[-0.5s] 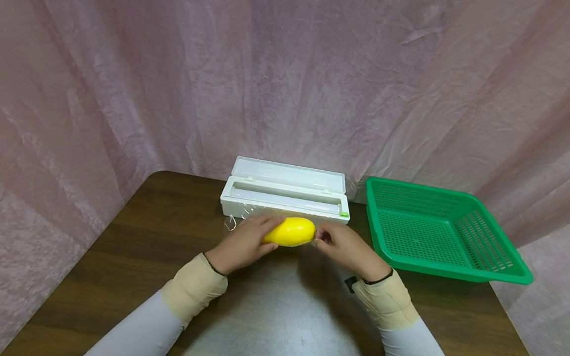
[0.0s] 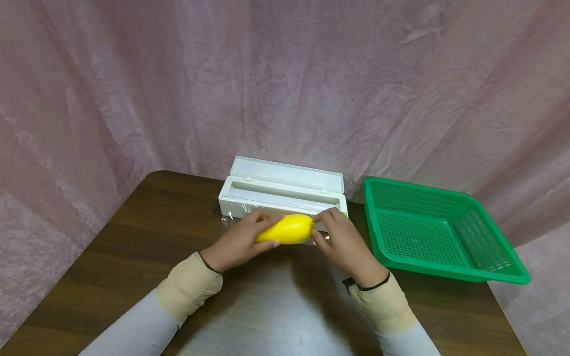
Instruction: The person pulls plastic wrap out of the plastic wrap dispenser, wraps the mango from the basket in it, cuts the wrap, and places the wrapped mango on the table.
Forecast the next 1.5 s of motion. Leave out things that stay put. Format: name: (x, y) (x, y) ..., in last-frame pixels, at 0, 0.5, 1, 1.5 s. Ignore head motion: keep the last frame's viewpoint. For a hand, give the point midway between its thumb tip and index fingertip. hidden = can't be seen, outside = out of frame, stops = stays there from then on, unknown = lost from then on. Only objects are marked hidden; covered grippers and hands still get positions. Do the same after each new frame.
yellow mango: (286, 229) (285, 223) (284, 222) (281, 217)
left hand: (279, 229) (277, 223) (275, 222) (273, 218)
right hand: (309, 229) (275, 267) (286, 242) (287, 232)

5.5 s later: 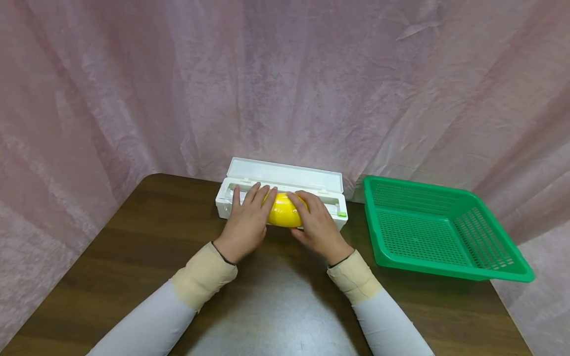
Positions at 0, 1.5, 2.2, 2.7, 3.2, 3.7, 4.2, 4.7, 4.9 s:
left hand: (268, 207) (261, 202) (261, 205) (261, 204) (261, 201) (261, 199) stops
right hand: (288, 211) (296, 207) (296, 210) (297, 208) (298, 206) stops

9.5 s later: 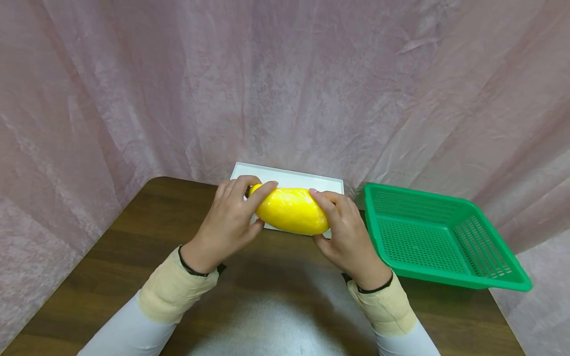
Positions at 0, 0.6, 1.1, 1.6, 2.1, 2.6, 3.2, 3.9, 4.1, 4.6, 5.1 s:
yellow mango: (290, 210) (290, 220) (288, 231) (285, 239) (284, 250) (282, 257) (281, 258) (281, 256) stops
clear plastic wrap sheet: (290, 205) (290, 212) (288, 220) (285, 227) (284, 233) stops
left hand: (266, 202) (266, 214) (263, 224) (263, 233) (263, 247) (262, 252) (262, 255) (263, 253) (276, 258) (282, 257) (281, 254)
right hand: (310, 212) (311, 220) (306, 229) (303, 238) (302, 250) (299, 256) (296, 258) (294, 256) (293, 256) (293, 255) (293, 251)

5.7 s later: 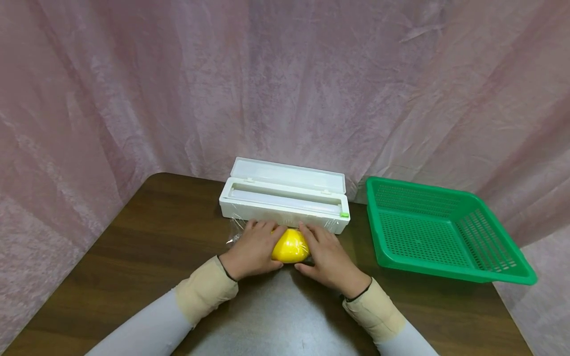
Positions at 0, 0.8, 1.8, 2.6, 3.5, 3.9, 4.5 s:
yellow mango: (284, 245) (285, 238) (285, 232) (285, 225) (287, 220) (287, 218) (284, 214)
clear plastic wrap sheet: (284, 227) (285, 226) (284, 222) (285, 219) (287, 216) (287, 215) (284, 211)
left hand: (282, 246) (283, 237) (282, 228) (280, 217) (280, 219) (279, 214) (277, 209)
right hand: (295, 244) (292, 240) (294, 232) (295, 226) (295, 218) (296, 215) (283, 224)

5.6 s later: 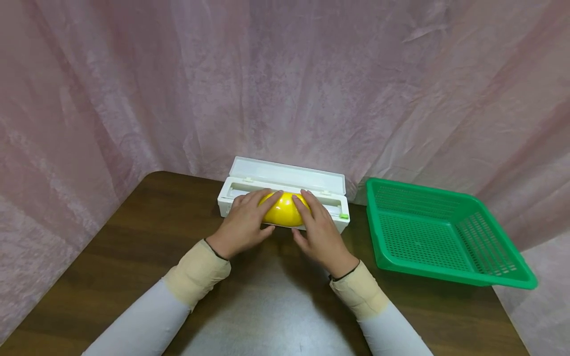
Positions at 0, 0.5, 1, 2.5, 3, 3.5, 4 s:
left hand: (275, 211) (275, 206) (270, 203) (269, 205) (270, 203) stops

